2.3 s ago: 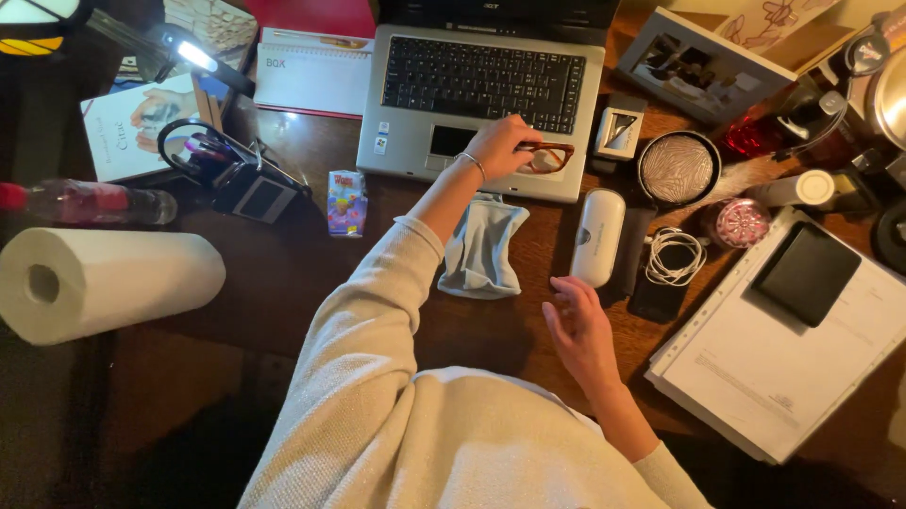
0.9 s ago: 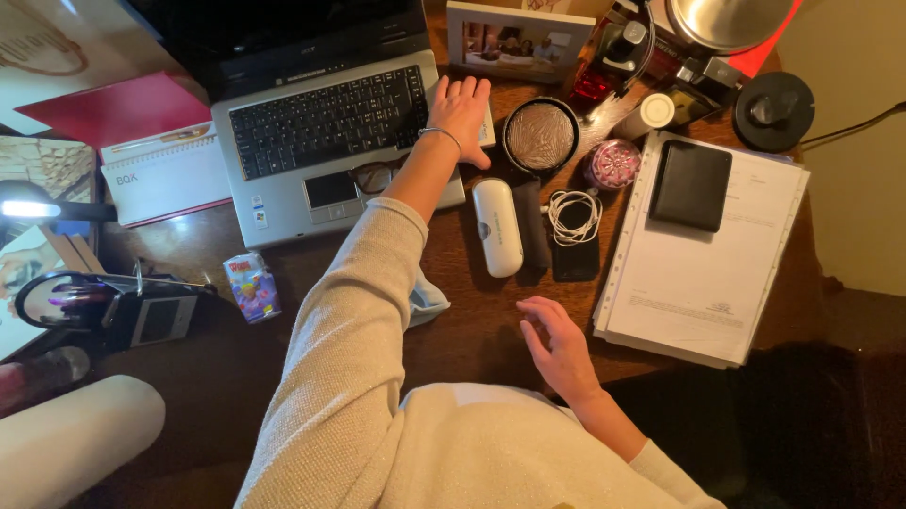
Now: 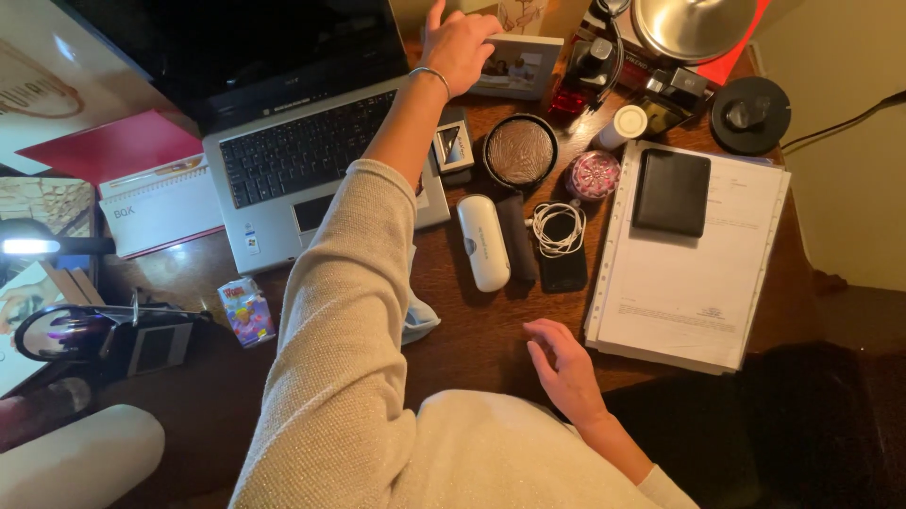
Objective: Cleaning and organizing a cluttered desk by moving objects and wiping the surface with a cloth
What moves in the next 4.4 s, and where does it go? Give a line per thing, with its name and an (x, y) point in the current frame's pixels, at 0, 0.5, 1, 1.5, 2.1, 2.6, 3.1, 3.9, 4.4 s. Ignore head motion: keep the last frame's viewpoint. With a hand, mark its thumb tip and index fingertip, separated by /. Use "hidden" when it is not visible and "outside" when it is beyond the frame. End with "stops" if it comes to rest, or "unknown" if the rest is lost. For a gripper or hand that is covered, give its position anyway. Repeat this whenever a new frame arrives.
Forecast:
gray frame with group photo: (507, 65) (527, 72) (493, 78) stops
stack of papers with black wallet: (687, 257) (687, 257) (687, 257) (687, 257) (682, 258) (682, 257) (676, 258) (667, 300) (645, 316)
left hand: (491, 43)/(499, 41) (503, 53)/(512, 39) (472, 162)/(475, 133) (468, 311)/(475, 296) (617, 316)/(606, 274) (625, 320)/(609, 274) (625, 310)/(597, 296) (590, 336)/(570, 329) (569, 343)/(548, 325)
right hand: (532, 344)/(524, 328) (524, 347)/(516, 330) (501, 352)/(494, 336) (555, 336)/(553, 319) (738, 294)/(767, 285) (731, 301)/(751, 296) (726, 290)/(741, 300) (703, 347)/(709, 367) (673, 364)/(684, 382)

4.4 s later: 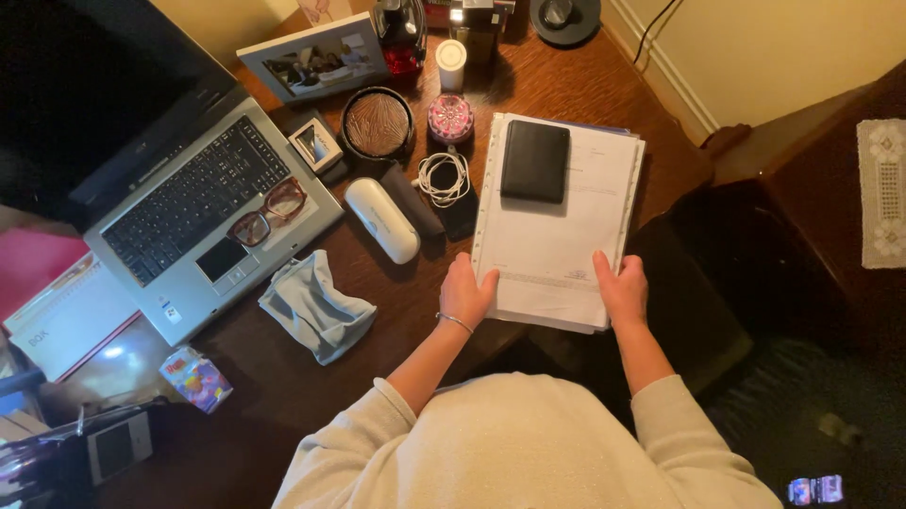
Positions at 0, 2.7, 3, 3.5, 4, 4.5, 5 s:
silver frame with child portrait: hidden outside (704, 64) (578, 56) (562, 57) (573, 73) (573, 73)
left hand: (496, 274)/(473, 266) (465, 326)/(460, 297) (463, 332)/(457, 302) (456, 332)/(449, 301) (454, 331)/(447, 301) (468, 286)/(452, 265) (457, 257)/(456, 240)
right hand: (597, 253)/(617, 266) outside (774, 63)/(789, 57) (631, 49)/(643, 41) (610, 50)/(621, 39) (617, 224)/(646, 215) (586, 278)/(603, 288)

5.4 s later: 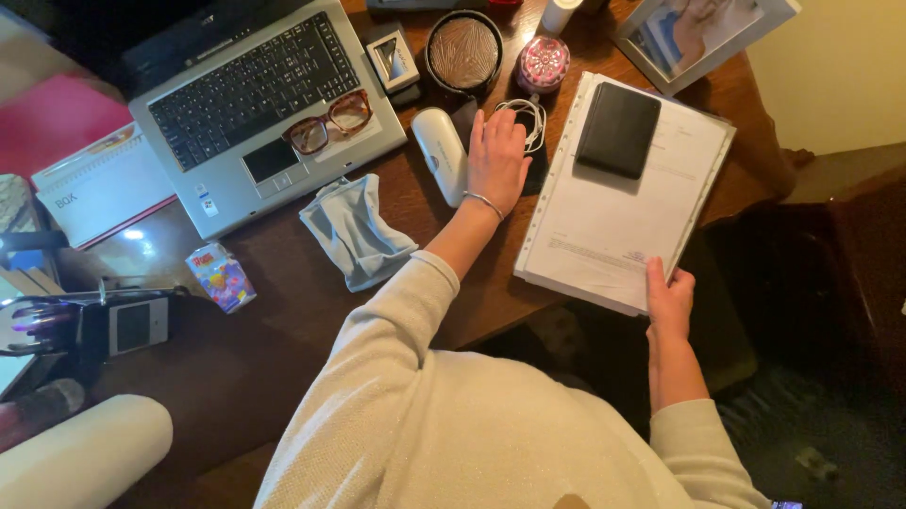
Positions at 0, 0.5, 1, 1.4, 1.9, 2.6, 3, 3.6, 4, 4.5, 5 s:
coiled white earphones: (522, 124) (523, 120) (507, 59) (468, 35) (463, 48) stops
black smartphone: (532, 163) (532, 163) (532, 163) (532, 163) (532, 163) (509, 133) (506, 135) (306, 307) (318, 304) (379, 264) (383, 259)
light blue cleaning cloth: (355, 232) (355, 232) (355, 232) (355, 232) (355, 232) (355, 232) (355, 232) (353, 225) (371, 231) (396, 212) (416, 216)
left hand: (527, 159)/(520, 132) (524, 141)/(528, 142) (503, 65)/(503, 70) (449, 63)/(474, 51) (500, 158)/(500, 139) (488, 191)/(481, 162) (466, 172)/(463, 155) (255, 310)/(305, 270) (267, 299)/(313, 268) (338, 236)/(377, 222) (350, 229)/(385, 224)
right hand: (654, 256)/(668, 269) (662, 251)/(670, 259) (661, 253)/(660, 262) (658, 260)/(660, 266) (547, 199)/(554, 177) (495, 150)/(533, 114) (487, 148)/(532, 118) (338, 270)/(318, 216) (371, 247)/(348, 228) (367, 252)/(336, 223) (391, 254)/(364, 222)

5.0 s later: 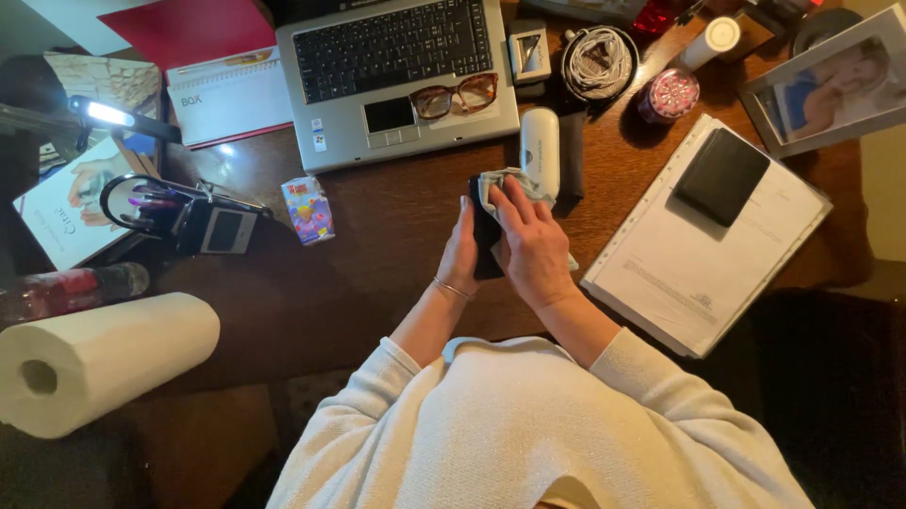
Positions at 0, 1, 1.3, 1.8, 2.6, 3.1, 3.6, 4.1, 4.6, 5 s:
black smartphone: (488, 229) (578, 195) (631, 156) (613, 151) (617, 145) (615, 156) stops
light blue cleaning cloth: (515, 201) (503, 248) (503, 248) (503, 248) (503, 248) (483, 241) (332, 306) (264, 318) stops
colorful tissue pack: (307, 209) (307, 209) (307, 209) (307, 209) (307, 209) (307, 209) (307, 209) (306, 205) (328, 216) (328, 216)
paper towel roll: (105, 359) (105, 359) (105, 359) (105, 359) (105, 359) (105, 359) (105, 359) (105, 359) (105, 359) (108, 341)
left hand: (478, 191)/(498, 197) (555, 171)/(570, 168) (569, 186)/(572, 157) (563, 189)/(563, 158) (565, 203)/(566, 169) (507, 260)/(505, 225) (355, 322)/(348, 291) (311, 229)/(281, 225) (244, 264)/(212, 255) (110, 408)/(17, 375)
right hand: (506, 224)/(495, 187) (604, 219)/(599, 207) (654, 177)/(651, 171) (628, 167)/(646, 148) (583, 174)/(599, 145) (548, 232)/(563, 204) (496, 271)/(491, 247) (473, 282)/(461, 264) (483, 286)/(473, 270) (473, 286)/(461, 274)

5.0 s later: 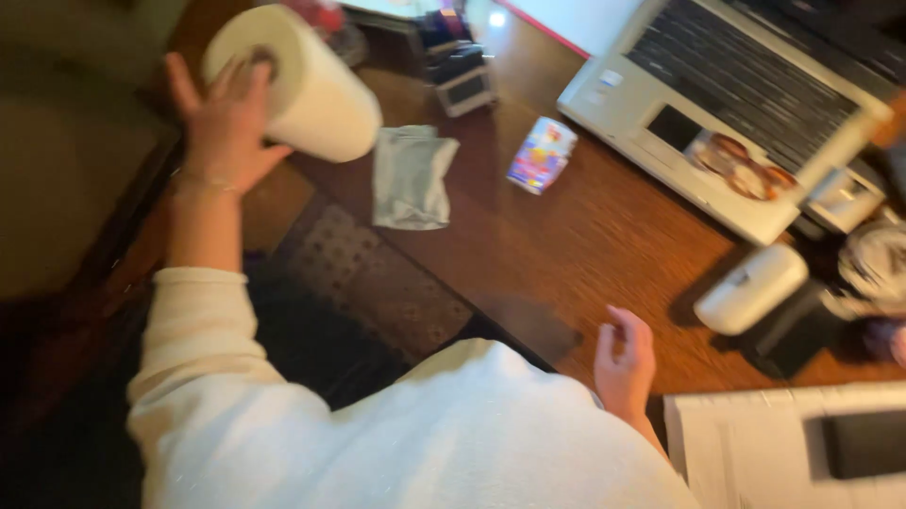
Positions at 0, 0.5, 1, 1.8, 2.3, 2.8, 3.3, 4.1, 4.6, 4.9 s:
stack of papers with black wallet: (800, 452) (800, 452) (800, 452) (800, 452) (800, 452) (800, 452) (800, 452) (800, 472) (820, 482) (832, 493)
paper towel roll: (293, 85) (314, 116) (494, 76) (633, 198) (607, 189) (593, 180) (640, 234) outside outside outside
left hand: (283, 149)/(262, 64) (365, 176)/(335, 139) (510, 159)/(531, 111) (642, 270)/(687, 235) (600, 218)/(608, 192) (581, 263)/(586, 253) (599, 282)/(597, 277) (715, 425)/(725, 391) (754, 438)/(741, 408) (751, 449)/(743, 420)
right hand: (608, 326)/(609, 309) (608, 316)/(609, 299) (600, 319)/(600, 301) (656, 314)/(740, 299) (599, 268)/(701, 205) (641, 237)/(663, 184) (694, 309)/(724, 259) outside outside outside

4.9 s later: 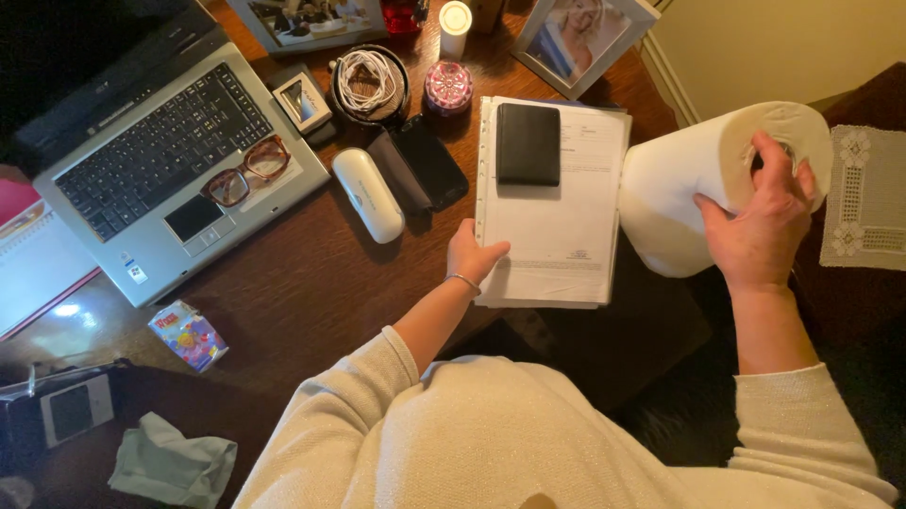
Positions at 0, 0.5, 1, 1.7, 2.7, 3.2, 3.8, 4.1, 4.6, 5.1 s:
stack of papers with black wallet: (549, 202) (537, 203) (498, 223) (473, 229) stops
paper towel roll: (722, 184) (721, 184) (729, 155) (606, 208) (578, 226) (636, 232) (696, 120) (688, 106) (674, 106) (674, 106)
left hand: (505, 245)/(487, 235) (485, 235)/(478, 227) (441, 247)/(424, 235) (529, 213)/(505, 196) (510, 237)/(489, 207) (550, 218)/(562, 224) (516, 279)/(516, 271) (505, 282)/(509, 277) (504, 274)/(507, 268) (474, 281)/(480, 275)
right hand: (700, 199)/(760, 138) (704, 205)/(763, 145) (726, 183)/(821, 114) (675, 228)/(715, 179) (630, 236)/(699, 177) (678, 277)/(756, 173) (668, 156)/(717, 65) (658, 154)/(700, 59) (667, 67)/(706, 12) outside

